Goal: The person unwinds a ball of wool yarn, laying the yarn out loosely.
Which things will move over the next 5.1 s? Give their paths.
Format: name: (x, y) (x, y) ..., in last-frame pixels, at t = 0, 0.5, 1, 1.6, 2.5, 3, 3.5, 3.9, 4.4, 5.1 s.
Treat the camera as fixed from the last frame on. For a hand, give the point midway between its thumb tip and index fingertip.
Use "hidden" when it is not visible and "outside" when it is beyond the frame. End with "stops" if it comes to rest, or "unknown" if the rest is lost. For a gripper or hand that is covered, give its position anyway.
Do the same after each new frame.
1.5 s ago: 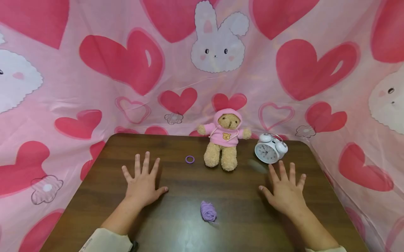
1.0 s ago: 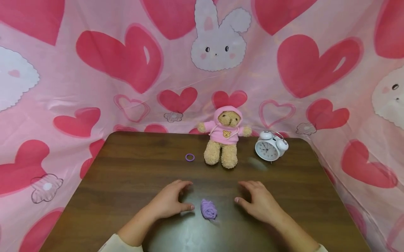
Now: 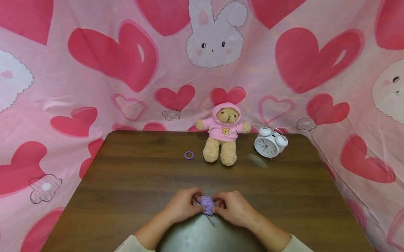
purple yarn ball: (207, 205) (206, 194) (206, 189) (205, 192) (198, 192) (192, 188) (187, 187) (187, 190) (183, 185) (178, 186)
left hand: (204, 205) (201, 193) (201, 188) (201, 190) (197, 190) (190, 186) (185, 185) (183, 187) (178, 183) (173, 185)
right hand: (212, 207) (210, 198) (208, 196) (212, 184) (220, 180) (232, 177) (245, 176) (255, 172) (262, 171) (280, 164)

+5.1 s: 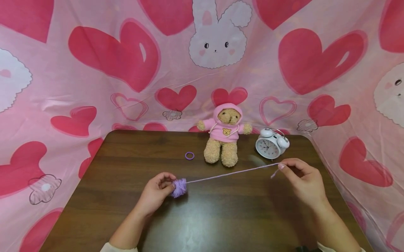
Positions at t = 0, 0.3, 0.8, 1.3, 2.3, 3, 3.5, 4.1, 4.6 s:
purple yarn ball: (179, 188) (178, 189) (169, 185) (161, 186) (139, 182) (125, 180) (120, 180) (121, 180) (127, 181)
left hand: (174, 186) (172, 186) (164, 183) (155, 183) (131, 179) (118, 178) (112, 177) (114, 177) (120, 178)
right hand: (282, 166) (291, 165) (305, 166) (317, 167) (330, 170) (333, 178) (334, 183) (326, 189) (318, 191)

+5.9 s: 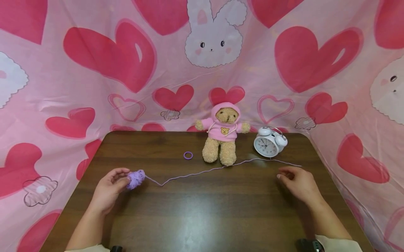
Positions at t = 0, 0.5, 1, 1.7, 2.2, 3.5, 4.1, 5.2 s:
purple yarn ball: (136, 179) (148, 180) (163, 181) (182, 182) (190, 184) (185, 185) (178, 183) (172, 192)
left hand: (129, 177) (141, 178) (156, 178) (175, 179) (184, 181) (179, 181) (171, 180) (168, 182)
right hand: (281, 174) (249, 175) (225, 178) (205, 184) (199, 187) (208, 188) (220, 185) (237, 176)

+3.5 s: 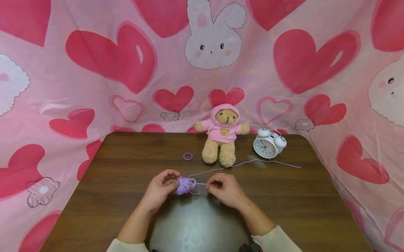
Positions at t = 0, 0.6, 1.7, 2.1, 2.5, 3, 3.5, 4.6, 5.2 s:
purple yarn ball: (185, 185) (178, 184) (172, 193) (168, 185) (164, 184) (159, 186) (150, 185) (129, 186) (122, 186)
left hand: (178, 182) (171, 181) (167, 183) (160, 179) (156, 179) (151, 180) (141, 179) (121, 180) (114, 180)
right hand: (208, 189) (220, 186) (236, 177) (242, 180) (251, 180) (265, 177) (278, 178) (314, 180) (335, 185)

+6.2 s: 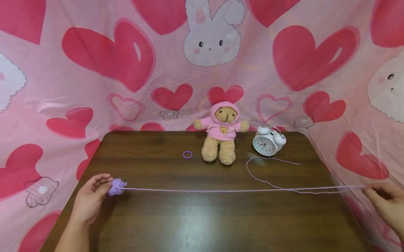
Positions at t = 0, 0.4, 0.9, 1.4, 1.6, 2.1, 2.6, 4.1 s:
purple yarn ball: (117, 187) (122, 187) (124, 186) (127, 185) (127, 185) (129, 185) (144, 182) (174, 180)
left hand: (108, 181) (113, 181) (116, 180) (119, 179) (119, 179) (122, 179) (137, 177) (168, 174)
right hand: (369, 191) (348, 189) (320, 190) (312, 188) (310, 186) (299, 181) (271, 174) (200, 186)

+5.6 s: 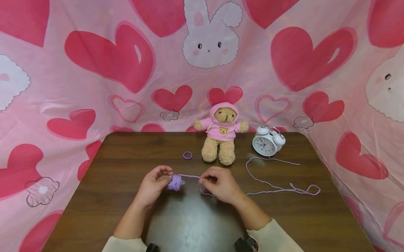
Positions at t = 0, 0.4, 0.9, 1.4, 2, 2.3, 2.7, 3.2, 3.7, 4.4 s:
purple yarn ball: (175, 183) (169, 182) (164, 181) (158, 181) (149, 180) (144, 180) (136, 180) (127, 180) (122, 180) (116, 181)
left hand: (170, 177) (164, 176) (157, 175) (150, 176) (141, 175) (137, 175) (129, 175) (119, 174) (113, 175) (108, 176)
right hand: (200, 182) (209, 181) (221, 181) (234, 180) (252, 181) (261, 180) (275, 180) (291, 180) (313, 180) (344, 183)

